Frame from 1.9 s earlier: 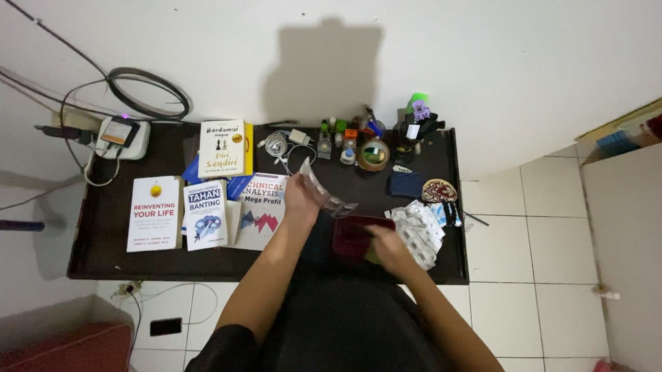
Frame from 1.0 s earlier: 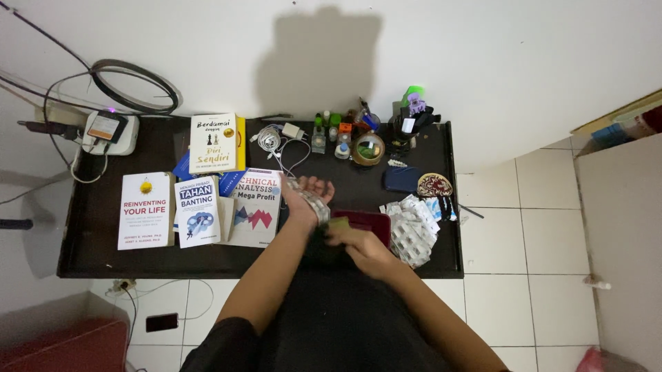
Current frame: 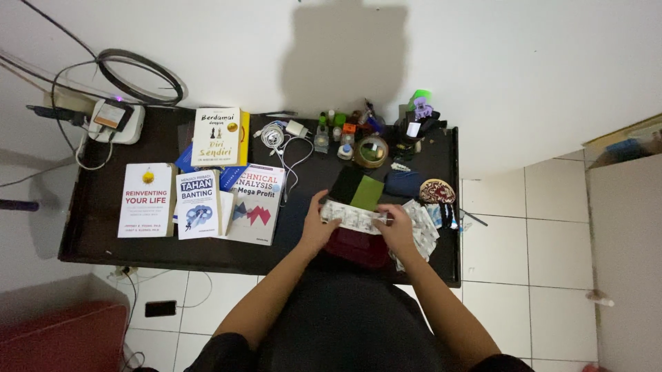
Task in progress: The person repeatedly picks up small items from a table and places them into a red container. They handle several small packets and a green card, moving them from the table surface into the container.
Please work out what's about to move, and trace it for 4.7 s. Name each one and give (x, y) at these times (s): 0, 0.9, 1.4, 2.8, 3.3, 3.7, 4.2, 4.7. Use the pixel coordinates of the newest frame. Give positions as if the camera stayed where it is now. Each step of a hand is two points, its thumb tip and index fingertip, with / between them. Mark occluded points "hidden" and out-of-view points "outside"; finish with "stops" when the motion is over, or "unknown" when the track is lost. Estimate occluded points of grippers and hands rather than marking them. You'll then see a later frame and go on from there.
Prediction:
green and black cloth: (357, 189) (357, 189) (357, 189) (357, 189) (358, 179) (362, 180) (374, 181) (360, 194)
long silver pill strip: (354, 217) (362, 235) (360, 235) (355, 228) stops
long silver pill strip: hidden hidden hidden (393, 199) (319, 211) (325, 211) (337, 211) (354, 236)
left hand: (340, 219)/(328, 192) (348, 233)/(347, 231) (344, 237)/(343, 236) (370, 199)/(368, 194) (306, 186)/(323, 187) (314, 181)/(333, 185) (322, 176)/(351, 187) (341, 179)/(367, 186)
right hand: (372, 222)/(374, 208) (368, 234)/(367, 230) (367, 237)/(368, 238) (390, 212)/(396, 207) (347, 186)/(346, 194) (338, 193)/(349, 197) (375, 184)/(387, 170) (347, 205)/(348, 178)

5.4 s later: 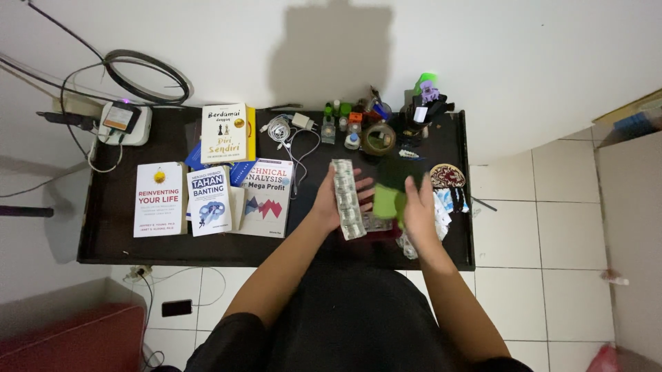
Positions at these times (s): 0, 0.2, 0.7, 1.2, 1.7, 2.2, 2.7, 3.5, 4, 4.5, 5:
green and black cloth: (396, 188) (376, 171) (380, 208) (370, 174) (364, 210) (410, 170) (354, 194) (364, 176) (368, 223) (369, 175) (364, 177)
long silver pill strip: (348, 199) (361, 212) (346, 195) (368, 222) (333, 170) (333, 201) (337, 182) (372, 223) (329, 186) (319, 185) (362, 217)
left hand: (332, 164)/(360, 171) (347, 167)/(372, 176) (336, 163)/(346, 171) (361, 172)/(369, 175) (319, 162)/(323, 155) (320, 173)/(336, 176) (317, 164)/(357, 170) (356, 164)/(355, 168) (301, 168)/(318, 159) (290, 173)/(316, 174) (353, 199)/(347, 189)
right hand: (401, 179)/(418, 175) (375, 176)/(371, 165) (393, 193)/(401, 192) (358, 190)/(352, 161) (376, 223)/(361, 202) (419, 181)/(418, 165) (337, 218)/(333, 185) (363, 202)/(355, 163) (377, 225)/(367, 209) (363, 193)/(363, 167) (379, 213)/(376, 205)

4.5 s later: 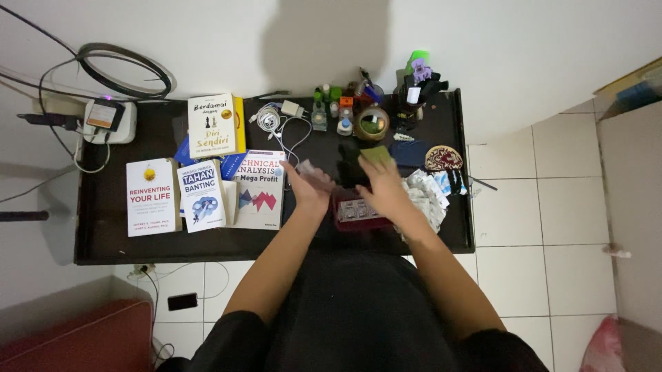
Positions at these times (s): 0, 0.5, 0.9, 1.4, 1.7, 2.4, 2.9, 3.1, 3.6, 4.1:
long silver pill strip: (313, 176) (358, 206) (369, 213) (368, 205) (368, 207) (374, 210) (362, 210) stops
short silver pill strip: hidden hidden hidden hidden hidden hidden hidden (412, 196) (374, 180) (350, 174)
left hand: (283, 166)/(310, 165) (348, 188)/(342, 178) (352, 218)/(354, 214) (354, 214)/(356, 212) (359, 214)/(358, 217) (359, 215)/(359, 212) (356, 209)/(356, 179) (357, 208)/(355, 178) (368, 203)/(363, 177) (356, 183)/(352, 185)
right hand: (358, 182)/(356, 155) (375, 201)/(373, 193) (385, 209)/(380, 208) (376, 213)/(375, 211) (370, 225)/(374, 226) (384, 199)/(387, 200) (401, 217)/(409, 192) (408, 199)/(415, 182) (367, 173)/(368, 164) (348, 155)/(346, 162)

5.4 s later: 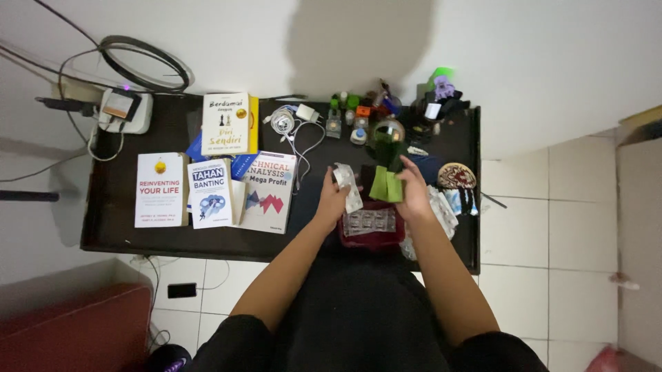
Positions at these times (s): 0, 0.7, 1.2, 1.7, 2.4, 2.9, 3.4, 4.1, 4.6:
green and black cloth: (387, 168) (364, 189) (394, 212) (351, 193) (402, 199) (365, 174) stops
short silver pill strip: (348, 187) (342, 199) (337, 207) (343, 202) (350, 196) (364, 212) (365, 223) (367, 220) (372, 222)
left hand: (350, 187)/(331, 167) (364, 190)/(369, 186) (337, 189)/(342, 200) (318, 168)/(364, 167) (346, 191)/(349, 181) (362, 211)/(358, 200) (354, 223)/(356, 221) (358, 229)/(360, 227) (371, 223)/(370, 219)
right hand: (396, 176)/(398, 160) (365, 202)/(359, 180) (407, 195)/(401, 198) (345, 212)/(338, 193) (406, 196)/(404, 186) (373, 212)/(371, 198) (378, 220)/(375, 221) (375, 226)/(375, 225) (419, 225)/(439, 206)

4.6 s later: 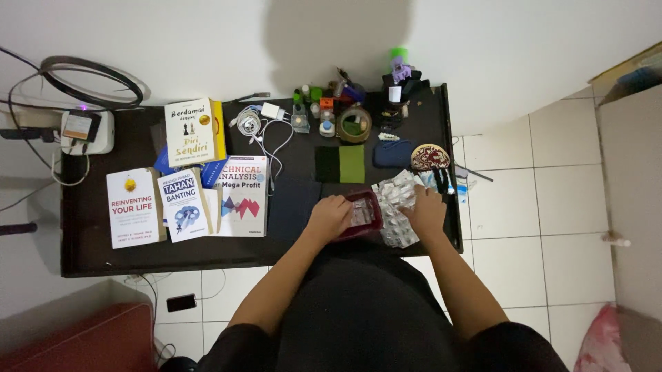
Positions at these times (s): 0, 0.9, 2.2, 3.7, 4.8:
green and black cloth: (339, 164) (339, 164) (350, 143) (333, 191) (316, 205)
red and silver pill strip: hidden (310, 184) (321, 181) (316, 164) (299, 174)
left hand: (352, 210)/(350, 207) (303, 170)/(310, 170) (299, 160)/(332, 158) (301, 157)/(305, 156) (282, 155)/(308, 157)
right hand: (400, 207)/(418, 185) (328, 179)/(327, 176) (334, 154)/(342, 152) (338, 217)/(321, 197) (325, 218)/(321, 196)

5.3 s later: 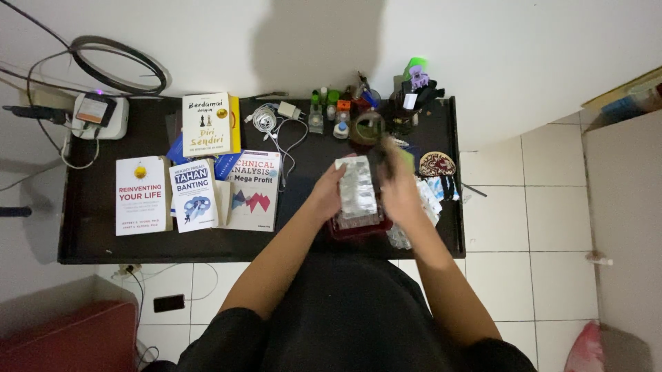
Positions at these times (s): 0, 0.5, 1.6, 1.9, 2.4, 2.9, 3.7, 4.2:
green and black cloth: (394, 162) (356, 206) (359, 177) stops
red and silver pill strip: (356, 187) (326, 181) (361, 210) (362, 215) (359, 217) (357, 213) (363, 212) (363, 212)
left hand: (349, 165)/(352, 155) (309, 167)/(312, 156) (335, 202)/(344, 196) (353, 240)/(354, 210) (348, 229)/(350, 227) (349, 225)/(351, 223) (354, 217)/(355, 215) (354, 203)/(354, 195)
right hand: (382, 174)/(386, 153) (369, 203)/(363, 189) (375, 205)/(377, 189) (370, 217)/(369, 209) (368, 214)/(367, 214) (362, 222)/(362, 222) (393, 225)/(408, 204) (417, 190)/(421, 197)

